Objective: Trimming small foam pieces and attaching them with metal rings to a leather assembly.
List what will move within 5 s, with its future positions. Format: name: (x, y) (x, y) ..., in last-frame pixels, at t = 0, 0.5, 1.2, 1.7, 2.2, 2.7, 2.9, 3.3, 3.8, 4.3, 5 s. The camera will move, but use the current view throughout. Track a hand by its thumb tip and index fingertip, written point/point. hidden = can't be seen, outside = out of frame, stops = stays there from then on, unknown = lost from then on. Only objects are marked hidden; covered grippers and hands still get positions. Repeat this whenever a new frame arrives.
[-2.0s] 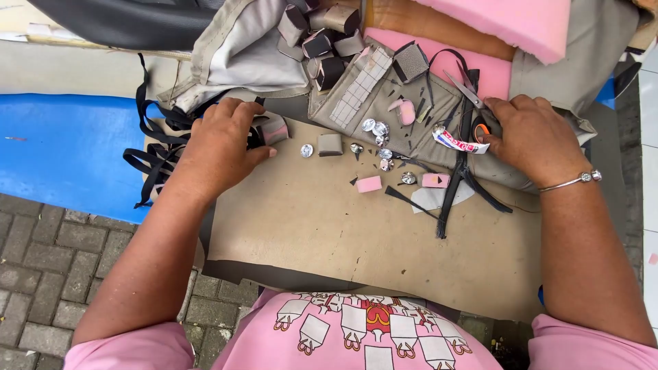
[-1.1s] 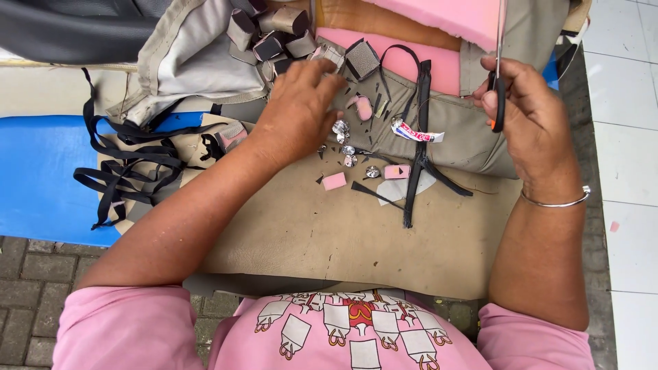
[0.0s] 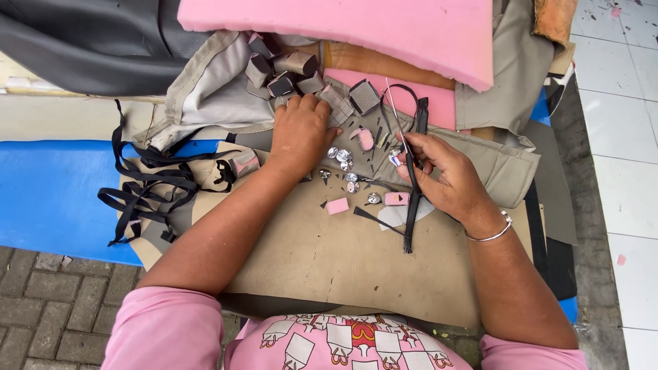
scissors with black and orange handles: (405, 144) (391, 142) (372, 158) (371, 156) (373, 159) (377, 153) (377, 154) (370, 160) stops
grey grid-marked leather strip: (333, 101) (340, 92) (354, 131) (355, 134) (357, 139) (352, 137) (347, 125) (350, 133) (354, 134) (351, 139) (355, 145)
left hand: (334, 135)/(324, 115) (330, 94)/(335, 95) (347, 130)/(347, 133) (349, 130)/(351, 135) (353, 135)/(356, 139) (351, 131)/(355, 132) (340, 126)/(350, 109) (349, 135)/(338, 85) (352, 138)/(337, 81) (353, 142)/(336, 83) (354, 149)/(335, 86)
right hand: (397, 168)/(400, 137) (388, 162)/(384, 146) (371, 173)/(364, 159) (371, 173)/(364, 163) (371, 172)/(366, 164) (374, 169)/(370, 157) (374, 170)/(368, 156) (368, 176)/(363, 164) (369, 177)/(363, 168) stops

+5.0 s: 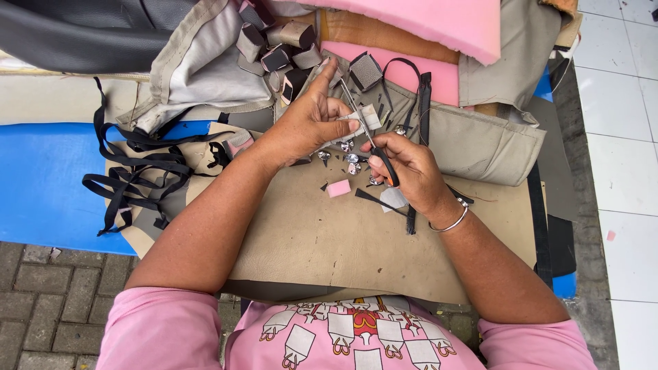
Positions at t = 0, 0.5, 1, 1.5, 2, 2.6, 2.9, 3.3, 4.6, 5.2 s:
scissors with black and orange handles: (372, 142) (375, 143) (394, 131) (381, 146) (376, 149) (384, 138) (380, 140) stops
grey grid-marked leather strip: (358, 122) (360, 124) (339, 119) (345, 137) (344, 139) (356, 114) (355, 117) (355, 114) (354, 120) (348, 141)
left hand: (357, 126)/(335, 58) (360, 130)/(340, 64) (348, 113)/(352, 100) (352, 139)/(335, 72) (349, 143)/(326, 61) (360, 111)/(362, 117) (358, 116)/(361, 120) (356, 112)/(359, 117) (361, 118)/(361, 126) (359, 131)/(360, 137)
right hand: (372, 158)/(365, 152) (374, 158)/(367, 153) (386, 148)/(381, 134) (380, 168)/(376, 155) (380, 167)/(373, 160) (376, 159)/(372, 147) stops

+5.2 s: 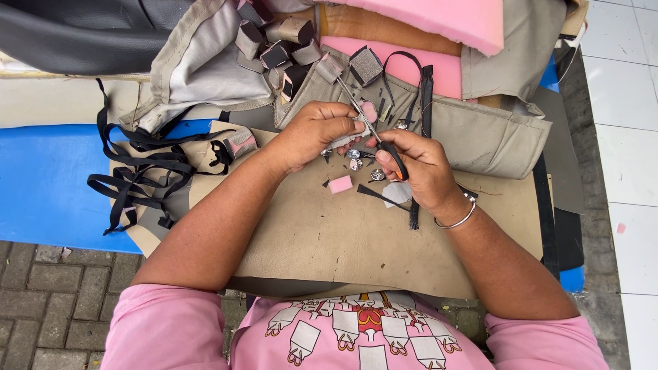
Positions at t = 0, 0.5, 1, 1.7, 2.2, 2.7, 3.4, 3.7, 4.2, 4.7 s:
scissors with black and orange handles: (377, 139) (451, 97) (425, 97) (450, 116) stops
grey grid-marked leather strip: (347, 137) (311, 53) (296, 72) (296, 81) (295, 87) stops
leather-wrapped pink foam block: (399, 176) (399, 176) (399, 176) (399, 176) (399, 176) (397, 154) (382, 130) stops
small grid-backed leather patch: hidden (331, 110) (331, 110) (342, 104) (408, 118) (419, 120) (401, 156) (404, 148) (407, 143) (397, 150)
left hand: (359, 126)/(359, 133) (302, 70)/(310, 36) (307, 86)/(297, 70) (322, 82)/(322, 49) (395, 196)/(394, 137) (386, 167)/(393, 146) (367, 138)/(378, 119) (370, 139)/(376, 117) stops
right hand: (378, 153)/(371, 142) (454, 116)/(463, 100) (430, 111)/(433, 93) (346, 92)/(345, 91) (422, 115)/(420, 114) (434, 118)/(436, 120) (403, 141)/(395, 133) (411, 132)/(400, 109) (416, 127)/(407, 99) (401, 138)/(385, 132)

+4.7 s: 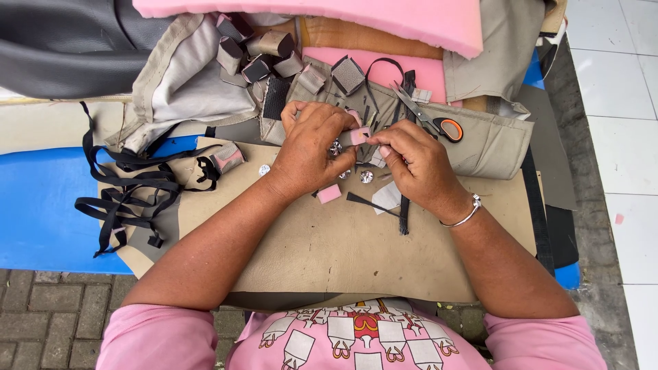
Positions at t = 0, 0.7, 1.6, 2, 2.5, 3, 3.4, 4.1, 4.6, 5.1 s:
leather-wrapped pink foam block: (359, 136) (360, 137) (371, 152) (371, 150) (369, 151) (369, 151) (367, 146) stops
small grid-backed leather patch: (379, 156) (381, 153) (374, 143) (371, 141) (372, 144) (373, 144) hidden hidden hidden hidden
left hand: (355, 148)/(354, 127) (355, 149)/(356, 127) (362, 163)/(361, 127) (363, 157)/(364, 127) (363, 155)/(370, 132) (364, 154)/(369, 139) (363, 150)/(366, 134) (363, 148)/(364, 127) (365, 166)/(367, 123) (366, 154)/(370, 121)
right hand: (383, 143)/(367, 139) (387, 140)/(371, 128) (387, 138)/(385, 139) (385, 139)/(382, 147) (384, 143)/(380, 150) (386, 143)/(384, 145) (410, 125)/(407, 107) (372, 156)/(387, 105) (383, 147)/(392, 103) (381, 147)/(389, 113)

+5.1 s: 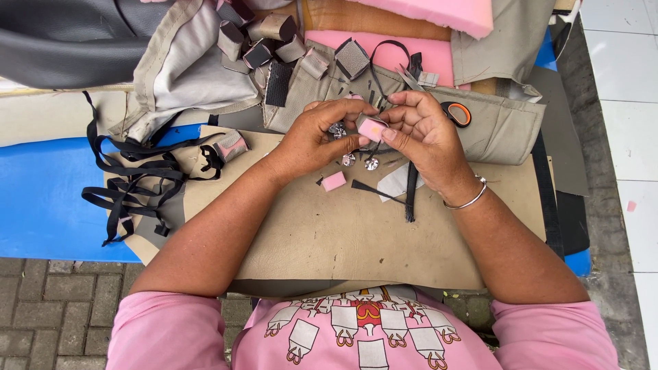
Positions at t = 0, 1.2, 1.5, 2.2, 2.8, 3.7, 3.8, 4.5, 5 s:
leather-wrapped pink foam block: (372, 128) (324, 72) (310, 64) (332, 81) (336, 86) (344, 93) stops
small black leather patch: hidden (330, 115) (330, 115) (359, 90) (356, 89) (347, 99) (348, 98) (346, 98) (342, 109)
left hand: (370, 140)/(374, 106) (324, 87)/(315, 63) (311, 79)/(301, 56) (333, 95)/(320, 71) (335, 99)/(326, 74) (339, 107)/(335, 80) (339, 108)/(337, 81) (345, 105)/(336, 83) (339, 114)/(327, 63)
right hand: (386, 133)/(394, 98) (370, 136)/(364, 100) (337, 112)/(322, 112) (370, 88)/(381, 61) (365, 90)/(364, 76) (357, 98)/(362, 89) (360, 96)/(365, 88) (359, 100)/(366, 90) (345, 115)/(362, 55)

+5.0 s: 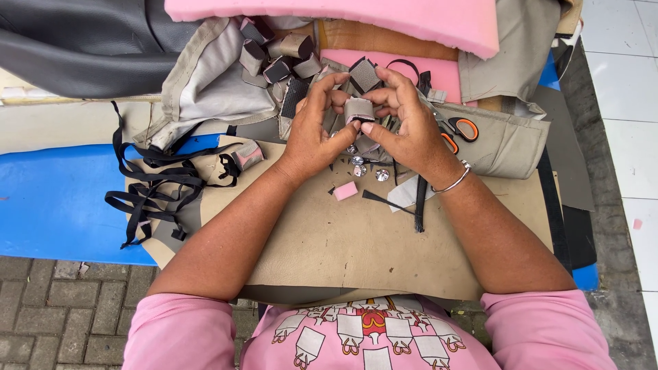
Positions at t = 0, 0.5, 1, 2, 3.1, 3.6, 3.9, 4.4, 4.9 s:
leather-wrapped pink foam block: (359, 111) (362, 117) (385, 101) (369, 113) (362, 107) (374, 42) (379, 29) (385, 55) (379, 41)
small black leather patch: (360, 121) (363, 125) (386, 110) (362, 109) (369, 107) (381, 32) (387, 20) (392, 46) (386, 29)
left hand: (355, 126)/(346, 79) (359, 131)/(352, 97) (338, 107)/(334, 81) (334, 89)/(357, 108) (366, 123)/(354, 88) (380, 64)/(364, 30) (381, 48)/(368, 15) (383, 75)/(375, 41) (382, 58)/(372, 21)
right hand: (361, 127)/(379, 72) (367, 129)/(380, 77) (396, 112)/(396, 74) (387, 119)/(380, 72) (381, 97)/(386, 65) (399, 47)/(402, 7) (422, 27)/outside (440, 10)/(428, 22) (416, 53)/(433, 40)

